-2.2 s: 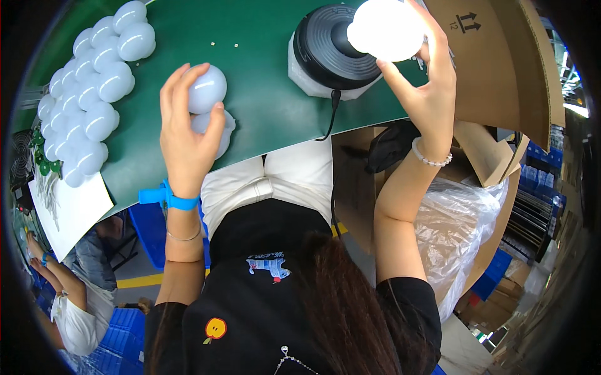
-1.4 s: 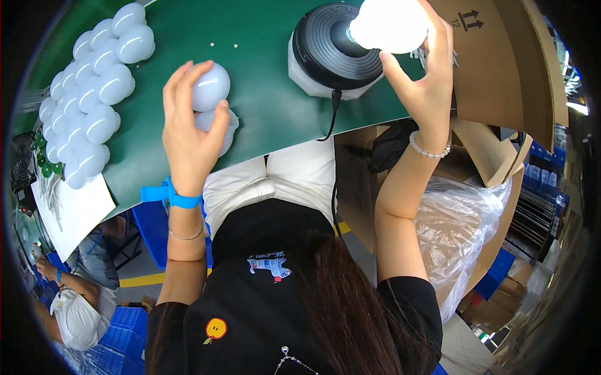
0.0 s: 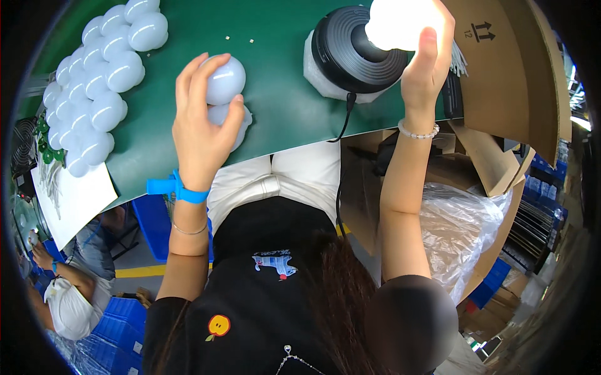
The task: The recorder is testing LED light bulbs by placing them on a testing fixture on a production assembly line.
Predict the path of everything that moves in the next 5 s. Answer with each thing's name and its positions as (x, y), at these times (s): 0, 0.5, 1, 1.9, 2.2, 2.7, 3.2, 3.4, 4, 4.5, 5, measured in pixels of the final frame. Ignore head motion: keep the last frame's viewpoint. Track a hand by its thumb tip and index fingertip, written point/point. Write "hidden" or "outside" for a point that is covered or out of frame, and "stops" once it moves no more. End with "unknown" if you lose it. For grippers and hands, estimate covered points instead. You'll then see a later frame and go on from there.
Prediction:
white LED bulb: (402, 22) (415, 21) (411, 20) hidden hidden hidden hidden hidden hidden hidden hidden
white LED bulb: (224, 80) (235, 76) (234, 76) (248, 79) (234, 84) (293, 172) (437, 85) (422, 65) (398, 32) (409, 28) (408, 26)
white LED bulb: (232, 124) (236, 119) (232, 114) (247, 115) (235, 131) (252, 222) (204, 136) (203, 126) (210, 122) stops
left hand: (235, 96)/(227, 59) (240, 94)/(234, 56) (238, 96)/(229, 58) (262, 93)/(258, 58) (247, 96)/(234, 56) (255, 142)/(311, 172) (202, 112)/(199, 109) (211, 108)/(207, 107) (218, 102)/(217, 99) stops
right hand: (425, 32)/(419, 9) (385, 35)/(411, 3) (383, 39)/outside unknown

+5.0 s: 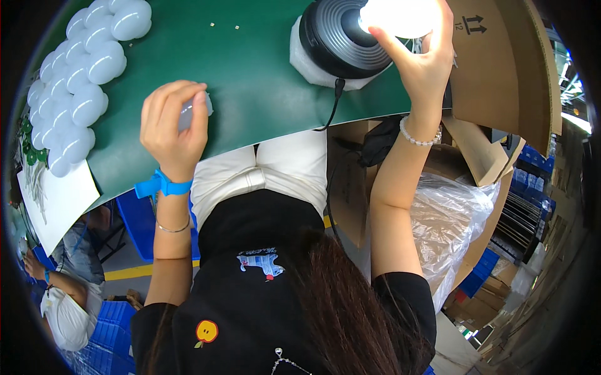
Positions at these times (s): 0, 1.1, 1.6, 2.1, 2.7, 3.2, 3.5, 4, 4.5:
white LED bulb: (399, 14) (539, 41) hidden hidden hidden hidden hidden hidden hidden
white LED bulb: (193, 112) (210, 120) (302, 88) (417, 20) (402, 11) (398, 11) (402, 14) (392, 13) (399, 12)
left hand: (199, 91)/(199, 88) (229, 129)/(214, 97) (256, 69)/(321, 68) (205, 119)/(201, 98) (211, 119)/(207, 106) unknown

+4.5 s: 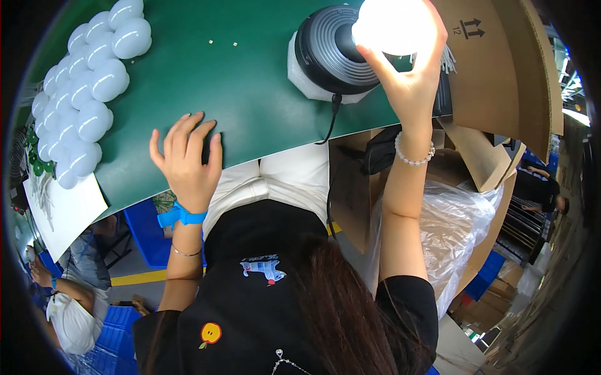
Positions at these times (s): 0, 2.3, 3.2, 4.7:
right hand: (361, 53)/(404, 11) (366, 44)/(420, 9) (368, 58)/(425, 20) (374, 61)/(400, 27)

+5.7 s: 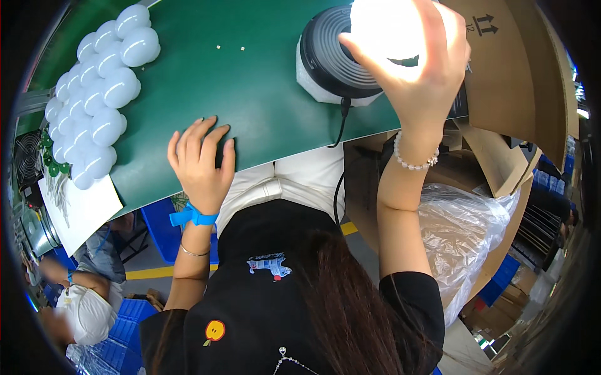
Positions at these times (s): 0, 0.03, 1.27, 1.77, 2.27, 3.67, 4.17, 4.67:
white LED bulb: (388, 26) (390, 27) (392, 21) (401, 46) (382, 27) (387, 33) (391, 26) (444, 61)
right hand: (365, 40)/outside (367, 42)/outside (368, 36)/(387, 0) (401, 76)/(441, 29) (354, 56)/(380, 15) (369, 58)/(410, 24) (347, 44)/(387, 7) (495, 109)/(442, 17)

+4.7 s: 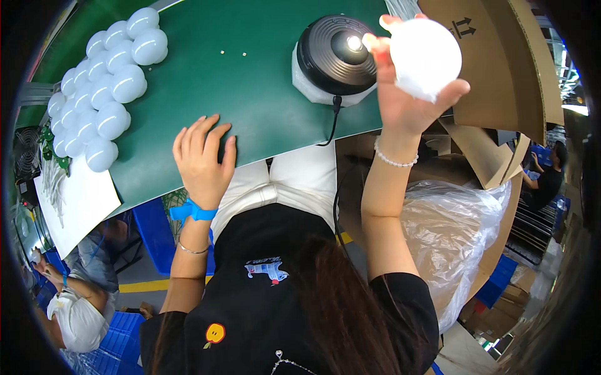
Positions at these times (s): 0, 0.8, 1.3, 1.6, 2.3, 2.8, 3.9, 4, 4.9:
white LED bulb: (424, 58) (210, 130) (84, 167) (77, 163) (71, 167) stops
right hand: (471, 92)/(420, 19) (227, 154)/(214, 99) (232, 151)/(219, 119) (234, 153)/(222, 127) (484, 259)/(479, 260) (429, 262)/(433, 261) (434, 123)/(442, 116) (433, 128)/(441, 121) (455, 228)/(450, 223)

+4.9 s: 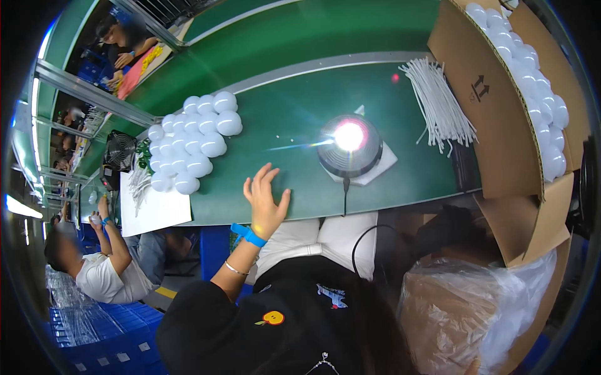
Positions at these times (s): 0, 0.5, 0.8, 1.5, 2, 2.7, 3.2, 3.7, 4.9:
white LED bulb: hidden (502, 360) (489, 340) (302, 210) (279, 178) (286, 172) (282, 178) (269, 163) (375, 121)
white LED bulb: hidden (512, 344) (508, 299) (243, 202) (272, 218) (279, 219) (272, 221) (266, 210) (264, 207)
left hand: (287, 192)/(277, 171) (289, 193)/(277, 171) (383, 282)/(396, 210) (266, 202)/(264, 191) (264, 186)/(283, 190) (265, 180)/(288, 177) (261, 184)/(281, 186) (252, 177)/(269, 175) (281, 206)/(270, 193)
right hand: (494, 311)/(492, 306) (510, 362)/(514, 352) (493, 345)/(521, 296) (290, 223)/(299, 186) (284, 179)/(286, 151) (271, 187)/(291, 143) (293, 149)/(283, 155) (279, 172)/(272, 146) (366, 143)/(384, 111)

